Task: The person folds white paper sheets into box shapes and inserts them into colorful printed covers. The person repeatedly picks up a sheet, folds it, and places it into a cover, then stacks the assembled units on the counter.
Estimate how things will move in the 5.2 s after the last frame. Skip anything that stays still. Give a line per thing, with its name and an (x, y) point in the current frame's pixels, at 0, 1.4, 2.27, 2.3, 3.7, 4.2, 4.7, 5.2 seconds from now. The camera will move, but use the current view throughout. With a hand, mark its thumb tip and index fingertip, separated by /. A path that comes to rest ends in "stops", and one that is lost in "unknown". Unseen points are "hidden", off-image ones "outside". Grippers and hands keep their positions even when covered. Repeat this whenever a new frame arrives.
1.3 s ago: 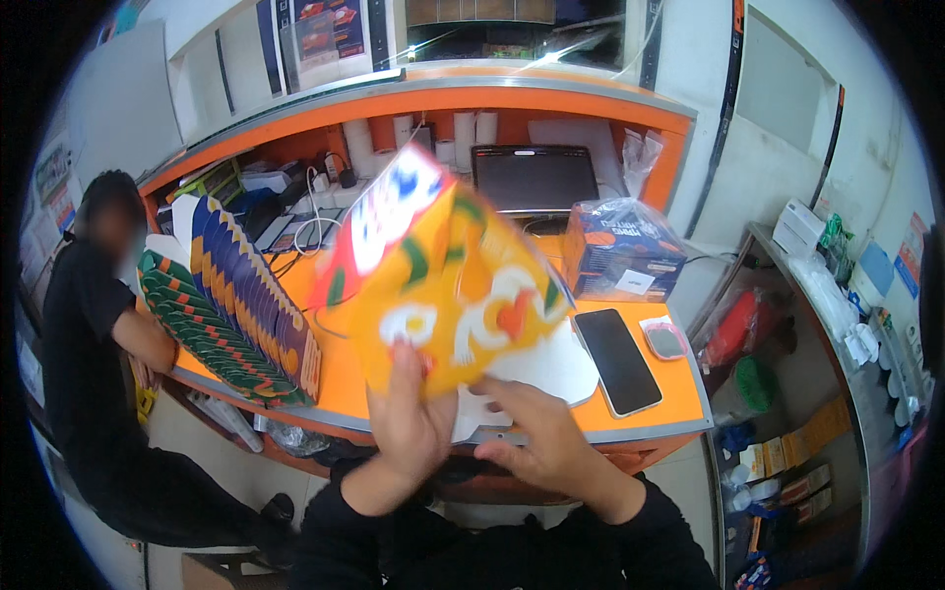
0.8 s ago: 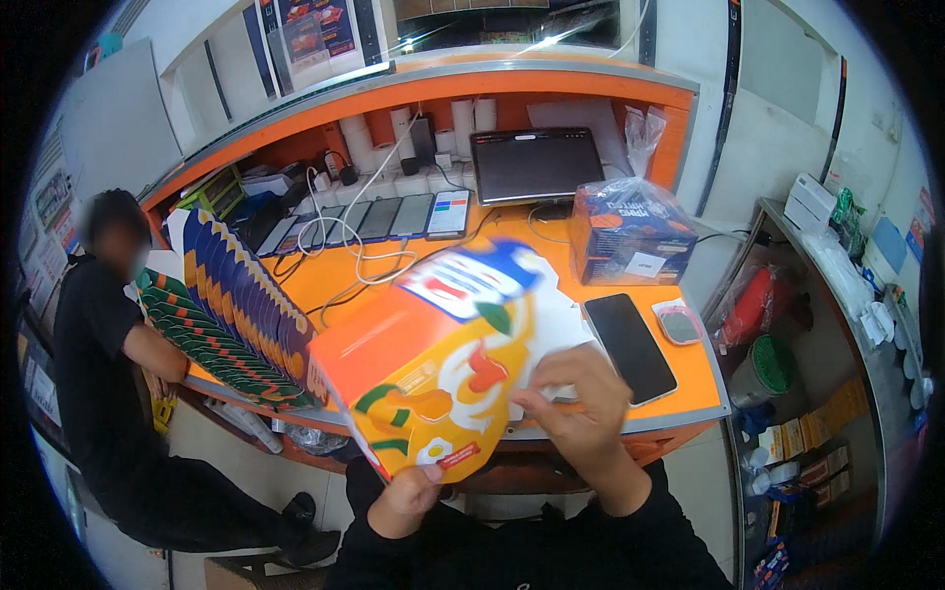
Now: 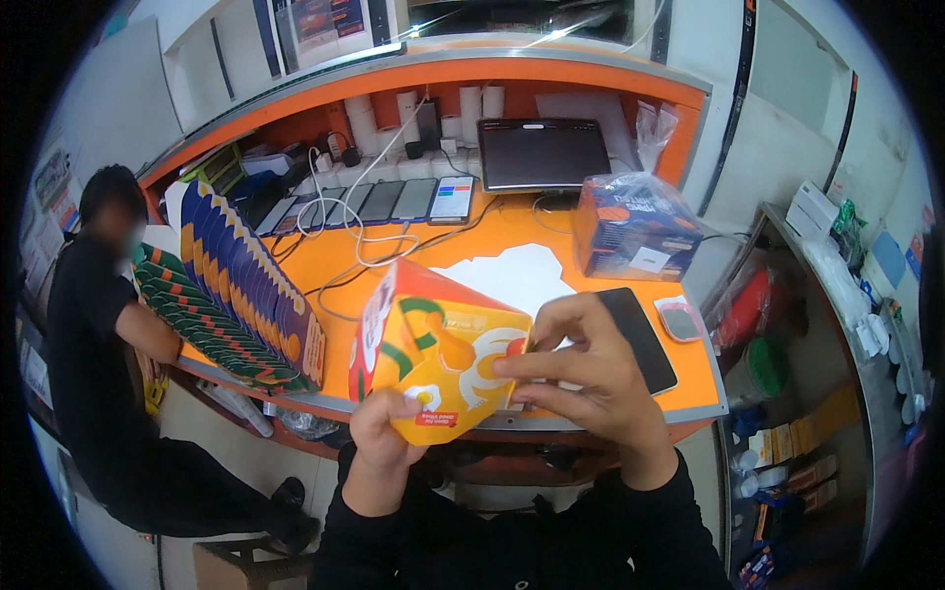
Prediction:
colorful printed paper box: (440, 351) (438, 326) (448, 335) (453, 336) (540, 308) (470, 315) (468, 297) (453, 321)
left hand: (402, 379)/(435, 316) (414, 386)/(426, 326) (392, 395)/(445, 310) (366, 402)/(445, 306) (513, 391)/(410, 289) (449, 364)/(451, 321) (452, 344)/(413, 263) (455, 365)/(438, 312)
right hand: (518, 387)/(504, 353) (460, 440)/(463, 432) (554, 371)/(535, 340) (562, 369)/(547, 337) (605, 298)/(599, 248) (515, 408)/(552, 266) (534, 373)/(520, 339) (524, 386)/(495, 376)

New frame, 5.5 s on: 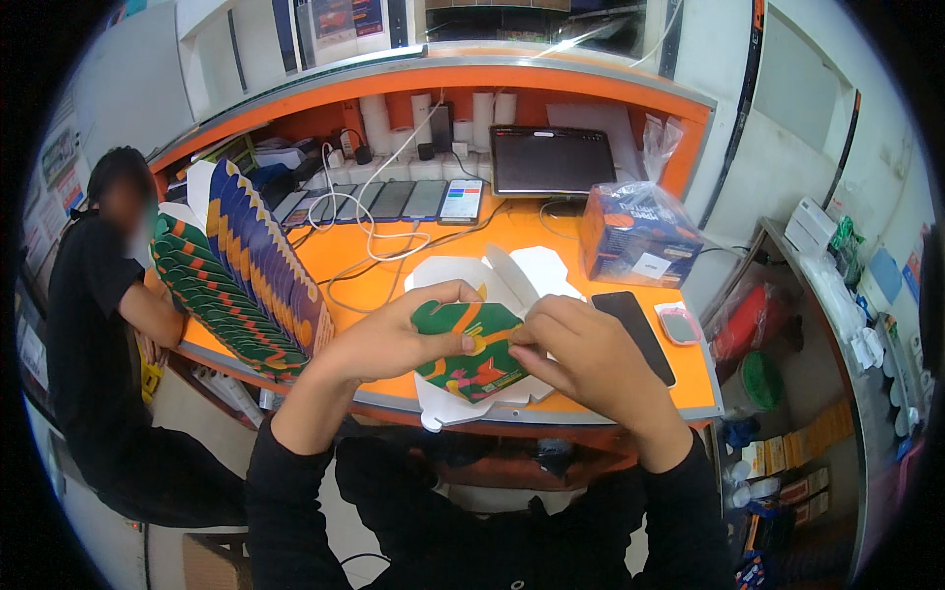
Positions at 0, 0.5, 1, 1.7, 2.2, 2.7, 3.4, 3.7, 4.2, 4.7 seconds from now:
colorful printed paper box: (475, 332) (481, 334) (486, 339) (541, 296) (518, 226) (245, 112) (292, 153) (366, 166) (334, 139) (316, 168)
stack of nested colorful paper boxes: (241, 280) (241, 280) (241, 280) (241, 280) (241, 280) (283, 279) (342, 293) (333, 309) (323, 287) (326, 288)
left hand: (477, 349)/(488, 317) (483, 347)/(494, 324) (489, 352)/(499, 330) (484, 361)/(394, 231) (354, 364)/(209, 330) (365, 365)/(250, 326) (404, 372)/(280, 335) (401, 383)/(267, 349) (393, 369)/(270, 332) (394, 370)/(278, 338)
right hand: (520, 356)/(524, 341) (514, 357)/(513, 339) (535, 366)/(527, 345) (570, 349)/(559, 276) (562, 324)/(562, 243) (228, 97)/(310, 79) (326, 118)/(353, 104) (296, 175)/(316, 158) (293, 197)/(313, 180) (289, 211)/(306, 189)

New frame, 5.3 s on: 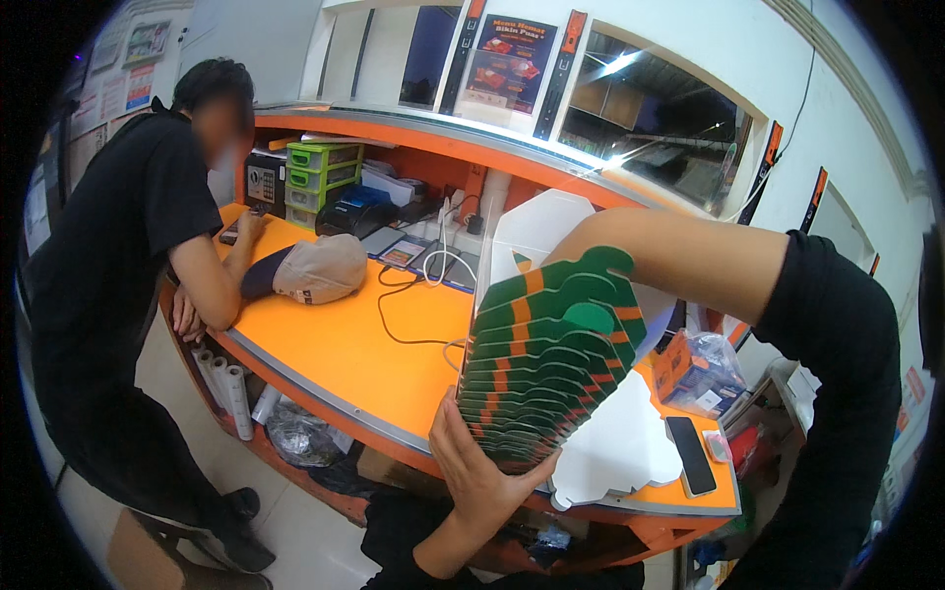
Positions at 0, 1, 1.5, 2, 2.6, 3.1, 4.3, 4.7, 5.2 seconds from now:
colorful printed paper box: (564, 265) (449, 198) stops
colorful printed paper box with white inside: (617, 445) (602, 425) (606, 436) (602, 437) (650, 391) (606, 460) (598, 461) (617, 463) (608, 443)
stack of nested colorful paper boxes: (543, 361) (421, 302) stops
left hand: (556, 454)/(446, 402) (573, 505)/(609, 466) (591, 463)/(588, 417) (591, 464)/(587, 425) (597, 361)/(582, 344) (580, 461)/(590, 437) (574, 459)/(588, 440) (586, 433)/(597, 370) (579, 449)/(606, 413)
right hand: (519, 306)/(519, 286) (619, 382)/(634, 373) (638, 384)/(648, 355) (623, 446)/(596, 418) (707, 370)/(702, 351) (638, 448)/(621, 426) (617, 457)/(604, 430) (638, 459)/(628, 440) (643, 425)/(649, 411)

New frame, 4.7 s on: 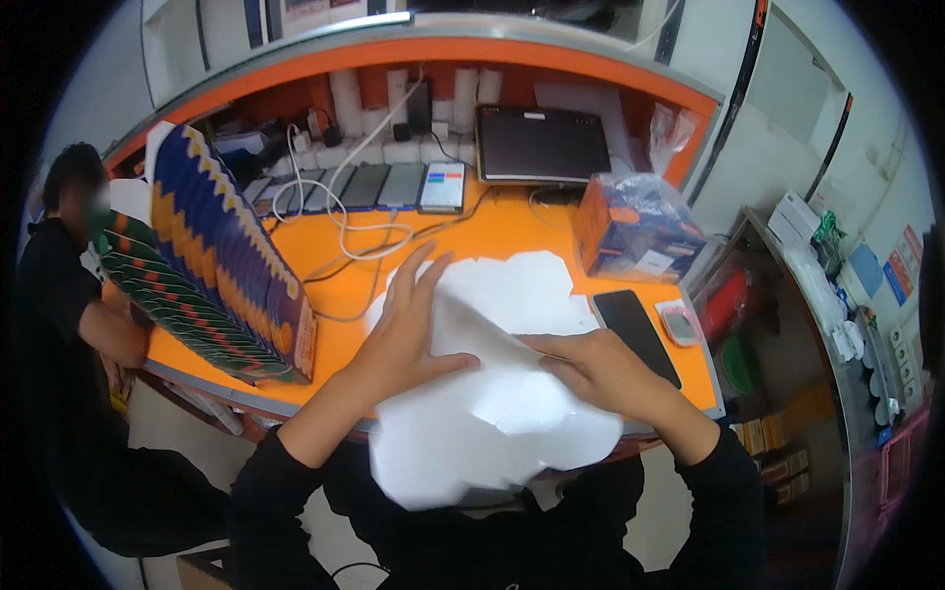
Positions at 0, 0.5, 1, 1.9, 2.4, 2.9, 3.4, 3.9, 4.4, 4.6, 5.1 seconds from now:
colorful printed paper box with white inside: (490, 398) (498, 359) (490, 393) (525, 231) (473, 259) (432, 304) (481, 306) (526, 313) (557, 315) (520, 355) (437, 387)
left hand: (469, 348)/(453, 267) (469, 369)/(487, 318) (482, 392)/(482, 348) (316, 434)/(440, 286) (487, 462)/(506, 342) (474, 415)/(482, 361) (520, 382)/(515, 346) (449, 346)/(463, 297) (413, 489)/(456, 335) (464, 459)/(455, 360) (508, 454)/(516, 404)
right hand: (549, 372)/(531, 347) (564, 316)/(578, 291) (523, 413)/(518, 356) (622, 317)/(582, 296) (589, 387)/(591, 322) (594, 379)/(598, 342) (578, 369)/(587, 359) (603, 360)/(621, 330) (555, 407)/(548, 352) (560, 428)/(566, 387) (603, 356)/(597, 332)

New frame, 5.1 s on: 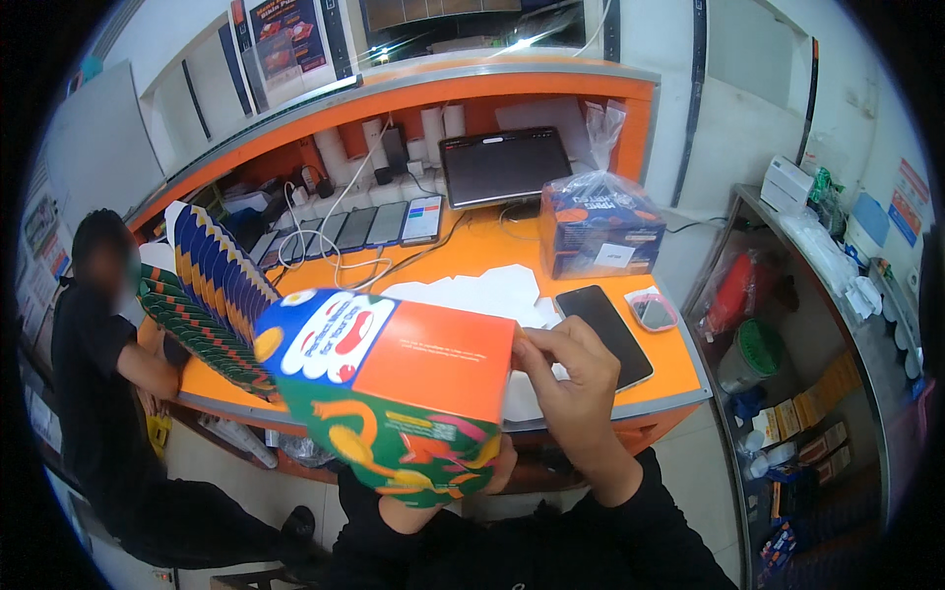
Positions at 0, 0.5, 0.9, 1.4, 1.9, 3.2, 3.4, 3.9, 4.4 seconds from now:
colorful printed paper box with white inside: (399, 383) (459, 333) (453, 370) (421, 306) (433, 357) (422, 359) (417, 357) (443, 355) (426, 349)
left hand: (483, 448)/(481, 400) (453, 394)/(457, 310) (429, 335)/(439, 301) (407, 368)/(394, 314) (413, 465)/(436, 384) (420, 401)/(427, 353) (435, 416)/(445, 362) (319, 349)/(369, 302) (366, 396)/(401, 337)
right hand: (530, 343)/(520, 322) (534, 326)/(535, 291) (513, 327)/(491, 306) (485, 426)/(470, 377) (504, 375)/(521, 329) (482, 375)/(490, 357) (483, 376)/(500, 326) (522, 391)/(482, 379) (502, 424)/(529, 349)

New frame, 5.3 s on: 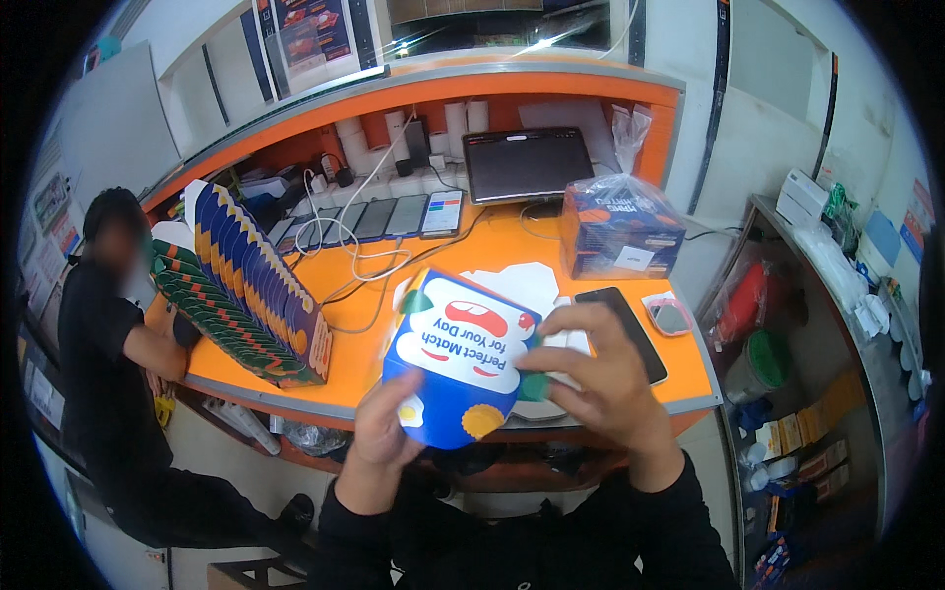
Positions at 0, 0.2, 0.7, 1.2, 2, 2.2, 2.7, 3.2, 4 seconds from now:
colorful printed paper box: (182, 229) (182, 229) (182, 229) (182, 229) (182, 229) (182, 237) (198, 256) (225, 273) (232, 280)
colorful printed paper box with white inside: (465, 354) (476, 364) (476, 363) (479, 341) (376, 235) (194, 116) (170, 202) (188, 207) (254, 210)
stack of nested colorful paper boxes: (241, 295) (241, 295) (241, 295) (241, 295) (241, 295) (234, 294) (259, 314) (274, 328) (270, 334)
left hand: (403, 387)/(443, 319) (468, 435)/(484, 338) (461, 351)/(470, 316) (522, 397)/(553, 357) (314, 347)/(176, 340) (283, 330)/(183, 316) (326, 365)/(204, 347) (343, 371)/(214, 364) (348, 383)/(217, 371)
right hand: (548, 361)/(527, 350) (548, 352)/(552, 321) (545, 348)/(523, 330) (552, 309)/(546, 274) (444, 319)/(468, 210) (214, 58)/(258, 70) (179, 229)/(226, 113) (179, 181)/(183, 172) (234, 232)/(231, 203)

